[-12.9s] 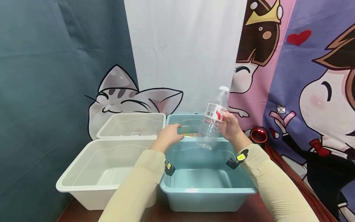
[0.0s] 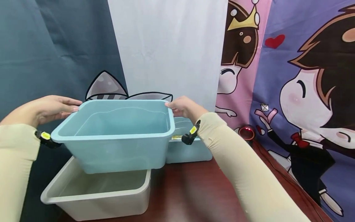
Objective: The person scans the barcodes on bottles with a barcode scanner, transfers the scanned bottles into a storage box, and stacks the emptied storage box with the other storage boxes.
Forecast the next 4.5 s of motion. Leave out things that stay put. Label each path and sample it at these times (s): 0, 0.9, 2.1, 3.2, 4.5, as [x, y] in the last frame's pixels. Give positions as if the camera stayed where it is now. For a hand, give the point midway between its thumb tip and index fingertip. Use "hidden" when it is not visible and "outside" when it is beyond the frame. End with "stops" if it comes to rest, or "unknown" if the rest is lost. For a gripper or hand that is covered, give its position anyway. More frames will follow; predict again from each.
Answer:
large light blue storage box: [118, 136] [92, 143] [99, 159] [105, 171] [104, 168]
left hand: [79, 106] [51, 108] [64, 136] unknown
right hand: [165, 106] [148, 112] [149, 129] [150, 146] [174, 129]

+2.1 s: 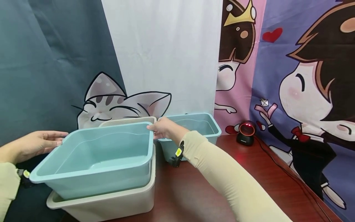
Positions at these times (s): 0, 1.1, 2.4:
large light blue storage box: [99, 160] [105, 172] [104, 169]
right hand: [147, 129] [149, 146] [172, 129]

